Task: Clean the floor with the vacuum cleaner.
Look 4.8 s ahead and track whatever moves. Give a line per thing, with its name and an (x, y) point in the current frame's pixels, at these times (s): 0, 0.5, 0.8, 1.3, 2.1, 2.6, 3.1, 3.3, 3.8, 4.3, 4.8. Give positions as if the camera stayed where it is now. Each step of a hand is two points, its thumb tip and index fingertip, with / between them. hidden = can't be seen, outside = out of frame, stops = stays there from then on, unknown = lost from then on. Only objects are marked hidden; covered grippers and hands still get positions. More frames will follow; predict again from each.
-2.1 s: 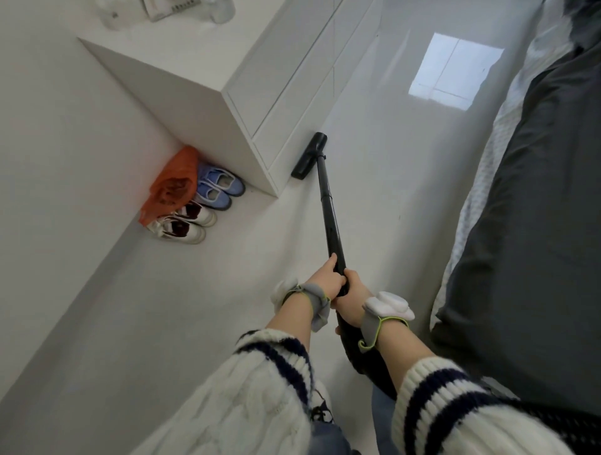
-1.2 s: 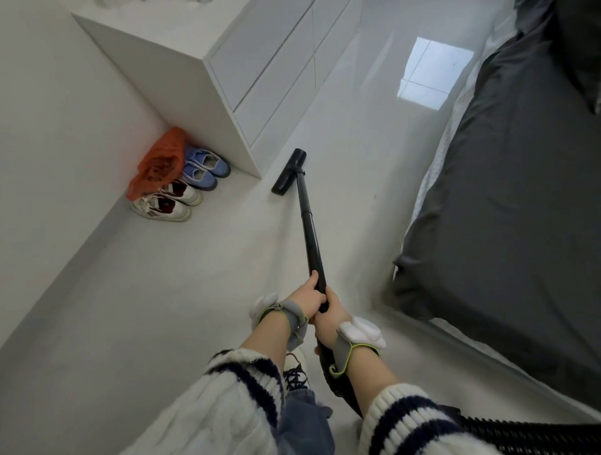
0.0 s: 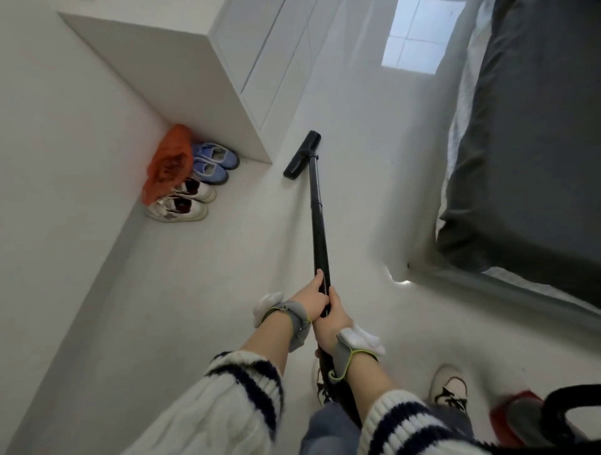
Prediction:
black vacuum wand with floor nozzle: (317, 216) (322, 244) (402, 266) (470, 300) (358, 323) (320, 273) (394, 223) (403, 185) (398, 167) (357, 269) (373, 346)
left hand: (324, 296)/(319, 265) (335, 333)/(326, 296) (402, 362)/(393, 320) (464, 405)/(450, 354) (383, 430)/(363, 382) (330, 368)/(323, 327) (375, 300)/(365, 280) (384, 260)/(376, 246) (390, 245)/(379, 225) (374, 368)/(357, 336) (431, 453)/(399, 415)
right hand: (317, 313)/(331, 283) (331, 353)/(345, 320) (396, 389)/(410, 349) (455, 431)/(455, 390) outside/(387, 410) (327, 399)/(339, 354) (363, 307)/(378, 286) (373, 266)/(389, 248) (377, 253)/(396, 236) (372, 393)/(379, 354) outside/(426, 435)

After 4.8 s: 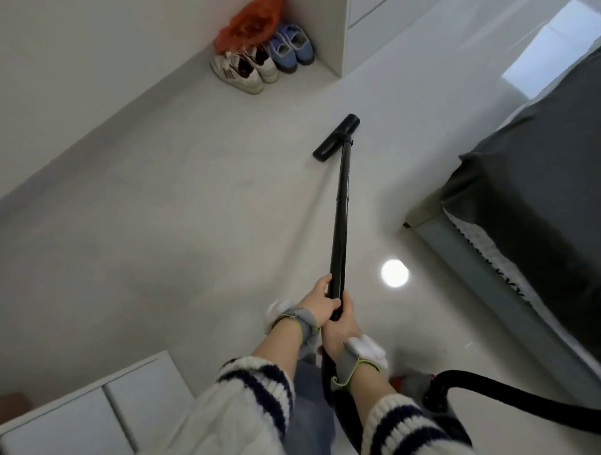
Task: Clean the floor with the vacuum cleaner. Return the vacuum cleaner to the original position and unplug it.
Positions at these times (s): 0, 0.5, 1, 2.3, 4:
black vacuum wand with floor nozzle: (342, 206) (341, 293) (319, 419) outside outside
left hand: (337, 301)/(329, 275) (361, 395)/(344, 361) outside outside outside
right hand: (321, 312)/(341, 288) (352, 421)/(365, 381) outside outside outside

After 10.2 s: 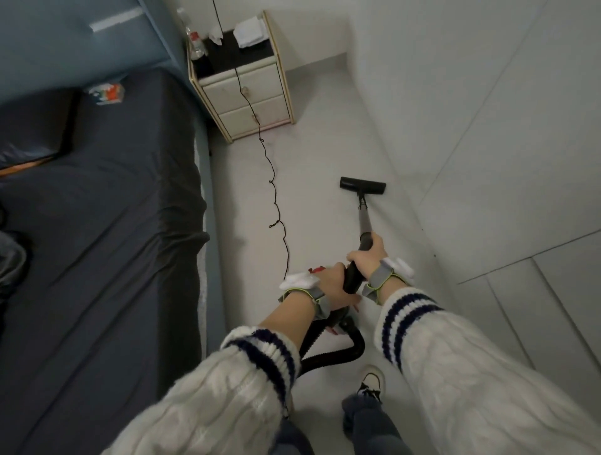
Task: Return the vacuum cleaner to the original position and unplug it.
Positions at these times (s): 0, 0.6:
black vacuum wand with floor nozzle: (365, 235) (353, 221)
left hand: (361, 299)/(344, 284) (335, 252)/(329, 264)
right hand: (349, 258)/(368, 236) (336, 239)/(357, 219)

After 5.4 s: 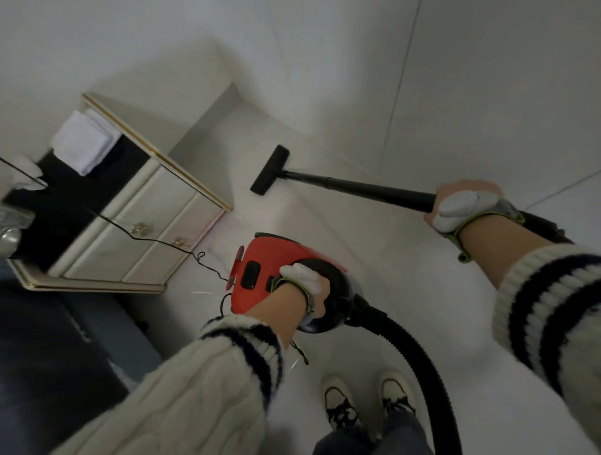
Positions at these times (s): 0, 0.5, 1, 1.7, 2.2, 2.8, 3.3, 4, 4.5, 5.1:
black vacuum wand with floor nozzle: (376, 192) (340, 151) (328, 151) (336, 156) (233, 111) stops
red and black vacuum canister: hidden hidden (286, 198) (301, 187) (300, 186) (290, 201) stops
black power cord with plug: (155, 241) (155, 241) (155, 241) (155, 241) (155, 241) (155, 241) (155, 241) (155, 241) (19, 126) (31, 127)
right hand: (433, 204)/(441, 201) (388, 161)/(396, 158) (377, 178)/(387, 170) (392, 181)/(400, 178) (344, 186)/(350, 187) (224, 115)/(220, 118) outside outside outside outside

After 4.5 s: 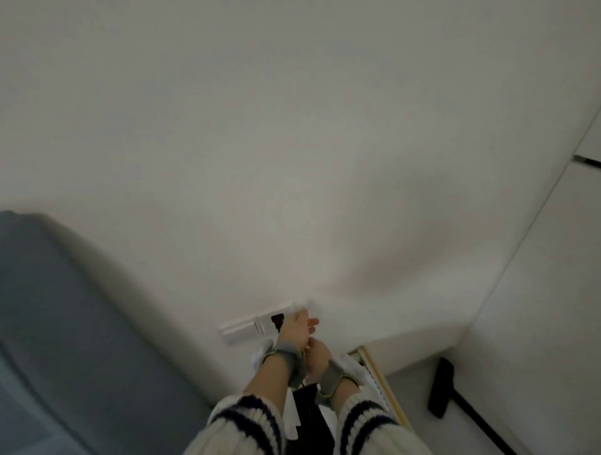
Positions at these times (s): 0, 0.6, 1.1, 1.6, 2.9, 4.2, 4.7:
black power cord with plug: (279, 322) (281, 319) (329, 350) outside outside outside outside
left hand: (303, 310)/(312, 319) (283, 326)/(289, 336) (384, 442)/outside unknown
right hand: (299, 344)/(300, 346) (291, 349)/(287, 350) outside unknown

